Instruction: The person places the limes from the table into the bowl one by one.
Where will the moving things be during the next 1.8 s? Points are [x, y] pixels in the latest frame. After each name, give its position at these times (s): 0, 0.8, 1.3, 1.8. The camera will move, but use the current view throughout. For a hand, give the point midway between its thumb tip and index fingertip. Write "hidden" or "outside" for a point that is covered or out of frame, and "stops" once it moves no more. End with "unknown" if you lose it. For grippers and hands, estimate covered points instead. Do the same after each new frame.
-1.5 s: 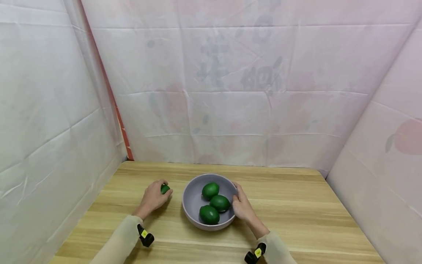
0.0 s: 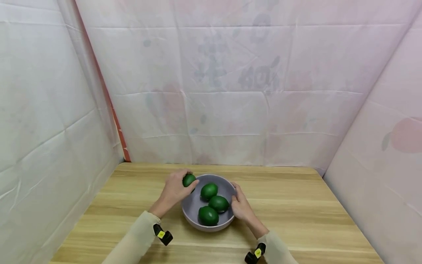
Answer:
green lime: [188, 181] [197, 192] [200, 196] hidden
left hand: [201, 180] [210, 191] [213, 197] unknown

